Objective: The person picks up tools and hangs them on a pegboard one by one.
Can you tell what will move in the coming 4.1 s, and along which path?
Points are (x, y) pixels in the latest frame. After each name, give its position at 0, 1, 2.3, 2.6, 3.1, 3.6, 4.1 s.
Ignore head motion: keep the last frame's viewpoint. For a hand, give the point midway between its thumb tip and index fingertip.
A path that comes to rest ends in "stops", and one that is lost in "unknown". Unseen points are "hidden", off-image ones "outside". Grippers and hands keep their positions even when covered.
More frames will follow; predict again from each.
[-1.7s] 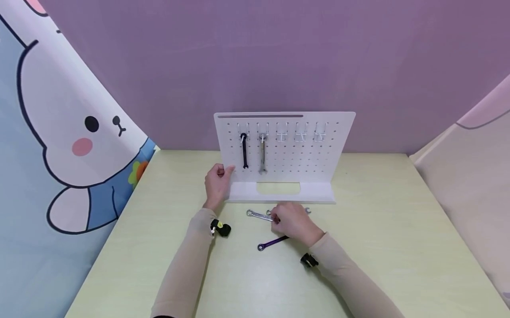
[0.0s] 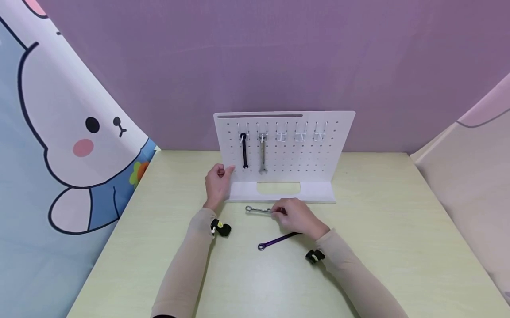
larger silver combination wrench: (268, 211) (272, 202) (277, 183) (279, 180) (282, 175) (283, 173) (285, 170)
right hand: (270, 215) (276, 204) (280, 187) (282, 184) (285, 179) (285, 176) (287, 173)

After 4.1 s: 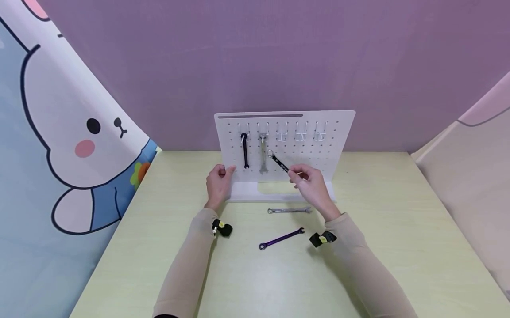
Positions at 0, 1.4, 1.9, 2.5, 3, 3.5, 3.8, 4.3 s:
larger silver combination wrench: (286, 170) (291, 162) (293, 161) (293, 158) stops
right hand: (287, 173) (292, 165) (294, 164) (294, 161) stops

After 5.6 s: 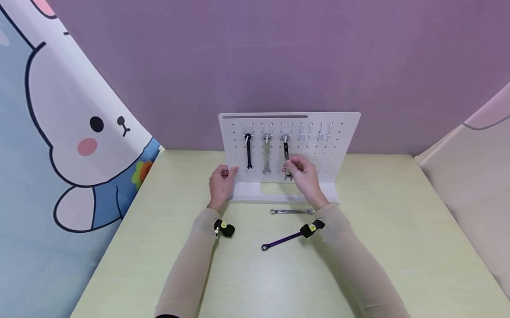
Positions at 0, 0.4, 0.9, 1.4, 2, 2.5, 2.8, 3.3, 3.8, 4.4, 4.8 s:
right hand: (285, 161) (283, 161) (281, 160) (281, 159) (282, 159) (283, 161) (284, 166) (280, 184) (280, 201) (286, 216) (289, 219)

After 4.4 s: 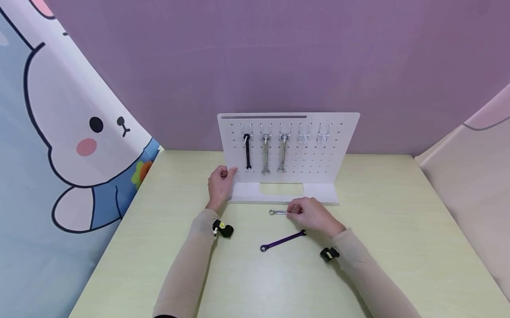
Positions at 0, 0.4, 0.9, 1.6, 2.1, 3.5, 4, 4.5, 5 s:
smaller silver combination wrench: (291, 213) (293, 216) (293, 216) (292, 213) (288, 203) (293, 187) (296, 183) (299, 180) (301, 177)
right hand: (286, 217) (289, 219) (289, 219) (288, 216) (285, 207) (291, 186) (294, 181) (297, 176) (299, 174)

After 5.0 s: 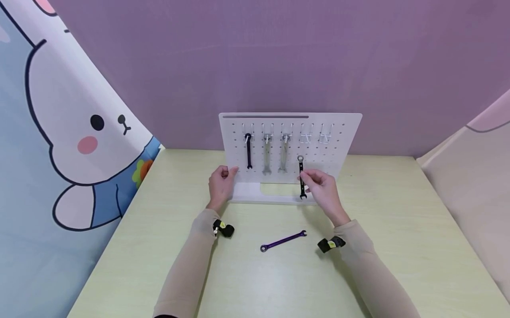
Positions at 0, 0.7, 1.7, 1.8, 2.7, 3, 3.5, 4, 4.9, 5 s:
smaller silver combination wrench: (302, 178) (306, 171) (310, 165) (310, 165) (308, 162) (307, 160) (307, 159) (306, 159) (303, 156) (302, 155)
right hand: (300, 174) (305, 166) (308, 160) (308, 159) (306, 156) (305, 154) stops

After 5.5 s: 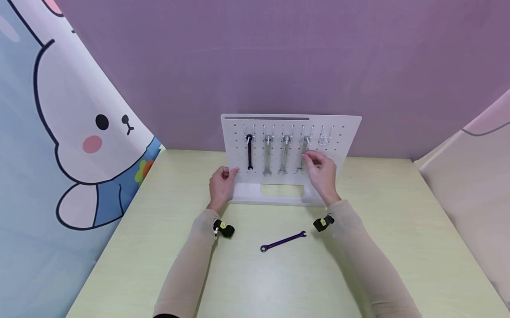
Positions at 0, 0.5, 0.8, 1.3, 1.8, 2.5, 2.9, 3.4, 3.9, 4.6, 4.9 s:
left hand: (233, 171) (233, 171) (233, 171) (233, 171) (233, 171) (233, 171) (233, 171) (234, 171) (234, 171) (228, 166) (227, 162)
right hand: (302, 155) (302, 155) (302, 155) (301, 156) (301, 158) (298, 169) (293, 183) (286, 206) (283, 231) (281, 240) (282, 242)

